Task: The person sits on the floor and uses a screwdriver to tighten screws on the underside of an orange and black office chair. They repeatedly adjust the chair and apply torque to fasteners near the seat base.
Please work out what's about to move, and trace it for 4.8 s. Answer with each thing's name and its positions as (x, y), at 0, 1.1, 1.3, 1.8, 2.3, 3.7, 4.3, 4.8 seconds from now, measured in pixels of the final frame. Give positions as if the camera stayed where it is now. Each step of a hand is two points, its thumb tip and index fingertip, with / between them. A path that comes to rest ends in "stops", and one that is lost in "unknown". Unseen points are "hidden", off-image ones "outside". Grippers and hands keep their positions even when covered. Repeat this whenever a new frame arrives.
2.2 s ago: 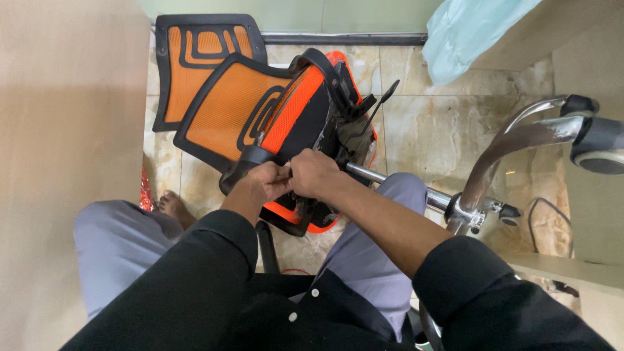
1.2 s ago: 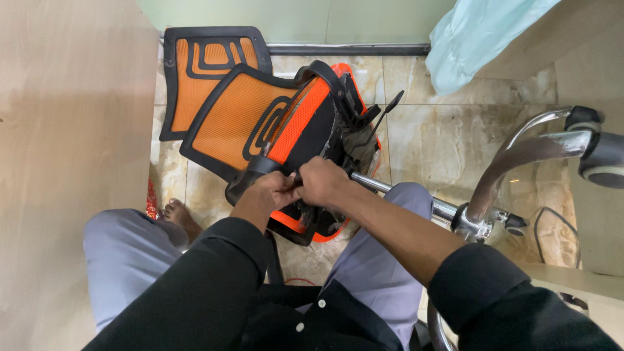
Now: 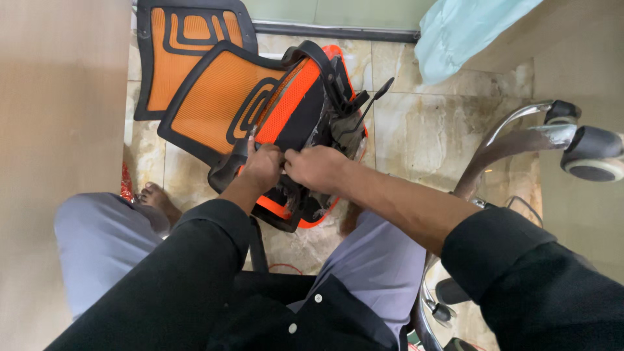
left hand: (283, 169)/(285, 165) (284, 171)/(286, 166) (285, 178)/(286, 166) (293, 178)/(294, 169) (292, 181)/(296, 164) (275, 172)/(288, 160) (288, 178)/(287, 166) (292, 181)/(296, 165)
right hand: (298, 175)/(297, 168) (302, 179)/(297, 171) (296, 178)/(300, 172) (301, 183)/(304, 172) (302, 189)/(308, 177) (308, 177)/(309, 172) stops

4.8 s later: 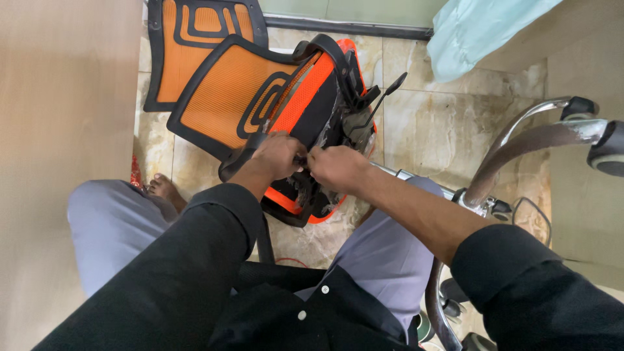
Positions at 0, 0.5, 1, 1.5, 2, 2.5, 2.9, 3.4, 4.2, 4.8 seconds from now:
orange and black office chair: (320, 121) (316, 121) (316, 119) (317, 115) (315, 119) (312, 130) (307, 137) (308, 148) stops
red and black screwdriver: hidden hidden hidden hidden (335, 153) (362, 97) stops
left hand: (301, 173)/(305, 156) (300, 169)/(300, 159) (298, 168)/(299, 158) (287, 161)/(299, 152) (288, 164)/(291, 156) (312, 116)/(321, 97) (313, 87)/(323, 61) (314, 94)/(316, 93) (312, 93)/(312, 89) (311, 93)/(313, 87)
right hand: (315, 171)/(318, 163) (311, 174)/(307, 161) (311, 171)/(308, 162) (317, 171)/(307, 159) (346, 154)/(355, 157) (361, 107)/(367, 105) (366, 110)/(369, 98) (372, 111)/(370, 95) stops

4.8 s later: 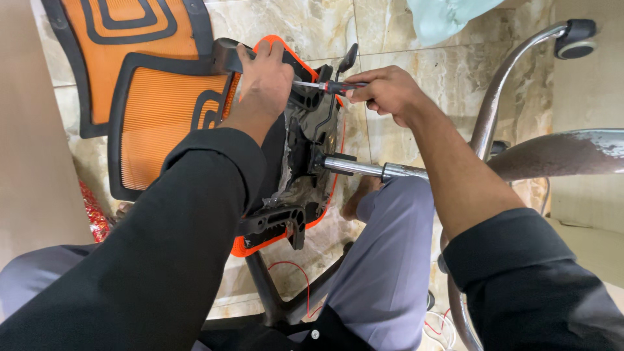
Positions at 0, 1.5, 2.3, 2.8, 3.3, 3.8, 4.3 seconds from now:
left hand: (278, 86)/(279, 77) (284, 84)/(282, 75) (295, 75)/(297, 72) (299, 78)/(301, 78) (299, 77)/(300, 77) (295, 72)/(298, 76) (279, 83)/(276, 59)
right hand: (353, 101)/(345, 85) (348, 111)/(342, 101) (349, 96)/(343, 98) (348, 101)/(339, 97) (348, 103)/(339, 94) (348, 100)/(337, 79) (339, 101)/(346, 111)

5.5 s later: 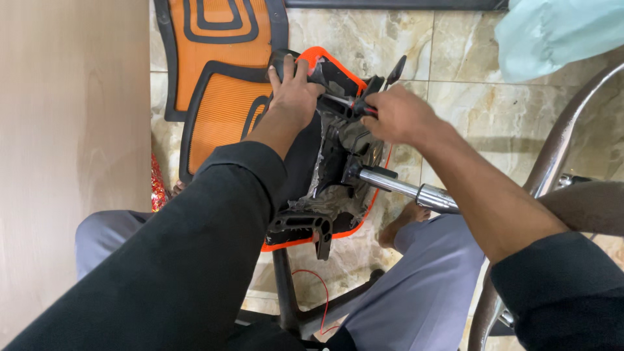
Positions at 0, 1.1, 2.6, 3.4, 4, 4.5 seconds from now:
red and black screwdriver: (357, 105) (362, 96) (354, 93) (353, 97) (352, 99) (352, 94)
left hand: (308, 101)/(321, 93) (302, 102)/(317, 88) (301, 99)/(315, 83) (301, 102)/(314, 90) (296, 106)/(310, 91) (300, 95)/(307, 71)
right hand: (368, 124)/(375, 118) (374, 101)/(370, 100) (362, 96)/(368, 95) (364, 111)/(364, 94) (359, 110)/(359, 103) (360, 103)/(358, 98)

